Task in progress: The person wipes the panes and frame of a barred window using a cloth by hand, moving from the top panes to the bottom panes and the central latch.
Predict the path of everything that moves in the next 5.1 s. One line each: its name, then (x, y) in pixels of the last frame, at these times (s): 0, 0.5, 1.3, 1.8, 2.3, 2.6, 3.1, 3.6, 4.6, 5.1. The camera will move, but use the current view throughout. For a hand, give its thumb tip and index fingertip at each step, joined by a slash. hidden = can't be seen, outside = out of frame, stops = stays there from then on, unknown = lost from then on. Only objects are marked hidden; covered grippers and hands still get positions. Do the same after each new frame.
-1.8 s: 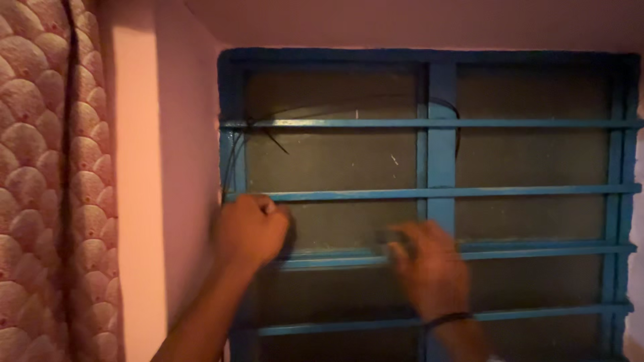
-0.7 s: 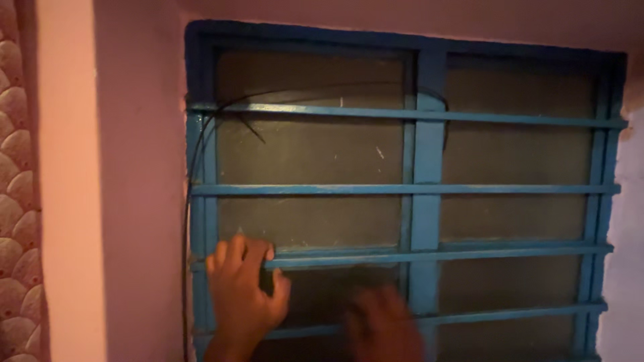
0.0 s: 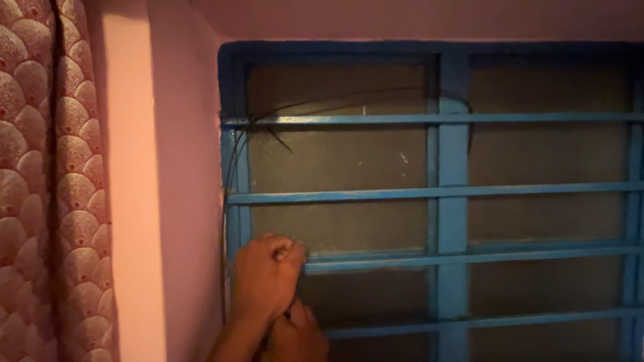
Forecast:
grey-green cleaning cloth: hidden (411, 287) (397, 313) (396, 317) (396, 321) (426, 333) (443, 339) (459, 345) outside outside
left hand: (299, 245)/(290, 258) (306, 246)/(292, 259) (286, 227)/(295, 265) (306, 228)/(289, 260) (301, 230)/(289, 252) (309, 239)/(294, 259) (307, 251)/(290, 260) (305, 251)/(293, 259) (306, 272)/(295, 270) (287, 348)/(290, 326)
right hand: (263, 317)/(272, 297) (409, 285)/(415, 280) (396, 316)/(400, 294) (277, 333)/(290, 309) (401, 339)/(396, 302) (416, 340)/(427, 303) (342, 328)/(338, 315) (417, 343)/(407, 326) outside outside

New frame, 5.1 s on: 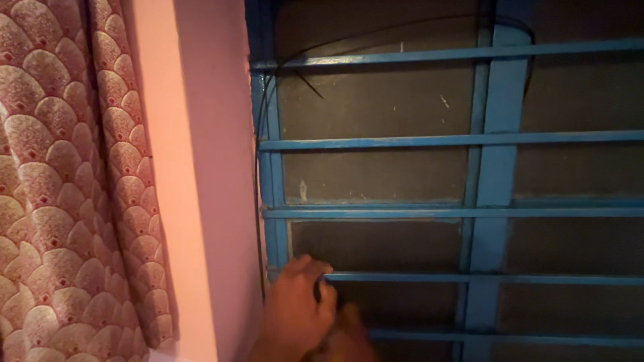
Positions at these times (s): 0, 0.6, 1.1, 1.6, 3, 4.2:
grey-green cleaning cloth: (428, 334) (434, 331) (345, 327) (451, 330) (381, 334) (547, 333)
left hand: (321, 286)/(324, 268) (326, 291)/(323, 268) (327, 295)/(325, 266) outside/(328, 323) (320, 328)/(321, 329) (450, 352)/(443, 326)
right hand: (356, 326)/(359, 312) (424, 335)/(440, 320) (341, 343)/(354, 325) (443, 321)/(461, 328) (380, 338)/(391, 326) (536, 326)/(550, 330)

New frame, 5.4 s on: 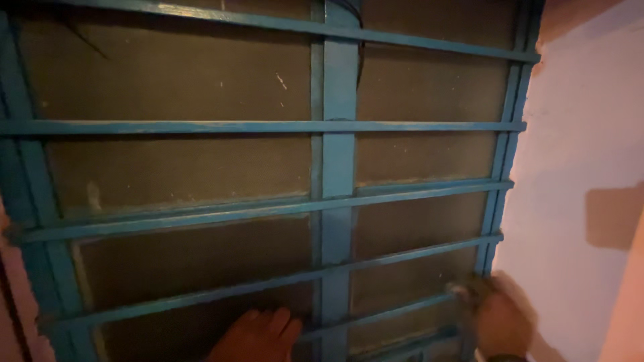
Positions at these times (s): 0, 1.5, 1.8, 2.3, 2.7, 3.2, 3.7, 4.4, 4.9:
grey-green cleaning cloth: (465, 296) (480, 287) (408, 309) (451, 289) (388, 303) (357, 312) (371, 316) (357, 327) (417, 306)
left hand: (288, 355)/(291, 334) (291, 343)/(287, 337) (291, 349)/(291, 337) (296, 341)/(285, 339) (295, 345)/(288, 342) (300, 358)/(302, 327) (275, 359)/(276, 342) outside/(239, 358) outside/(240, 356)
right hand: (461, 288)/(462, 282) (479, 277)/(487, 285) (404, 313)/(412, 306) (445, 282)/(453, 283) (381, 306)/(396, 299) (349, 312)/(360, 292) (362, 309)/(378, 295) (345, 322)/(363, 305) (405, 300)/(421, 291)

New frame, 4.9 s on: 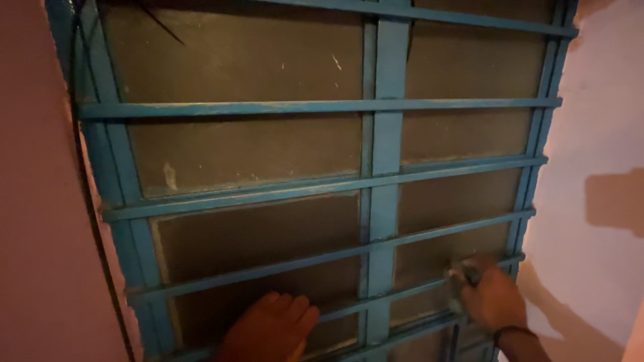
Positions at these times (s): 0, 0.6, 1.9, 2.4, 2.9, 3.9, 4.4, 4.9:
grey-green cleaning cloth: (463, 278) (460, 273) (492, 276) (509, 302) (403, 322) (503, 308) (439, 335) (478, 315)
left hand: (299, 344)/(307, 324) (306, 333)/(309, 321) (309, 321)/(310, 303) (297, 329)/(289, 304) (321, 332)/(307, 318) (360, 351)/(356, 340) (367, 353)/(355, 360) (359, 349)/(349, 359)
right hand: (452, 272)/(466, 264) (452, 268)/(458, 263) (487, 265)/(494, 257) (505, 302)/(515, 294) (404, 333)/(402, 314) (500, 317)/(502, 300) (443, 341)/(436, 333) (481, 325)/(475, 310)

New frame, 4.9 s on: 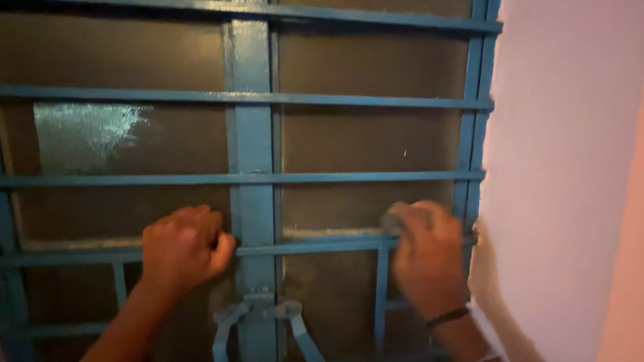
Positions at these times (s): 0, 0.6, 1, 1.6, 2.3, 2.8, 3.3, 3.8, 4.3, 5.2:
grey-green cleaning cloth: (401, 220) (458, 195) (460, 194) (435, 219) (418, 219) (298, 224) (235, 184) (239, 242) (162, 234) (78, 217)
left hand: (226, 233)/(207, 240) (230, 237)/(211, 242) (226, 231)/(209, 239) (225, 232)/(208, 238) (225, 235)/(209, 235) (222, 233)/(206, 237) (209, 212)/(199, 196) (273, 279)/(255, 234) (180, 256)/(174, 228) (118, 224)/(102, 209)
right hand: (406, 237)/(395, 211) (454, 210)/(449, 194) (457, 201)/(455, 187) (442, 249)/(430, 214) (425, 231)/(413, 217) (309, 245)/(297, 224) (226, 214)/(218, 195) (332, 188)/(314, 202) (351, 151)/(355, 168) (353, 152)/(358, 170)

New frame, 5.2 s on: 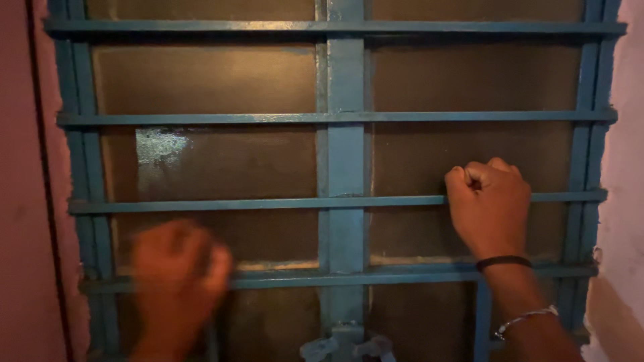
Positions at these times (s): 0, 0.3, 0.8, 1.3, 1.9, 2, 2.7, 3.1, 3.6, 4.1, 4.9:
grey-green cleaning cloth: (178, 245) (151, 238) (284, 242) (148, 242) (289, 244) (303, 250) (215, 242) (272, 252) (113, 252) (140, 265) (259, 272)
left hand: (215, 251)/(202, 237) (157, 228)/(141, 229) (324, 257)/(306, 218) (175, 247)/(139, 217) (328, 274)/(334, 239) (335, 287)/(333, 248) (213, 270)/(211, 218) (351, 269)/(338, 245) (137, 242)/(108, 216) (161, 263)/(145, 243) (271, 271)/(259, 245)
right hand: (458, 174)/(462, 194) (455, 173)/(461, 193) (454, 175)/(460, 196) (451, 176)/(460, 195) (452, 178)/(459, 198) (453, 178)/(461, 199) (456, 179)/(464, 200) (452, 181)/(462, 198) (450, 181)/(462, 197) stops

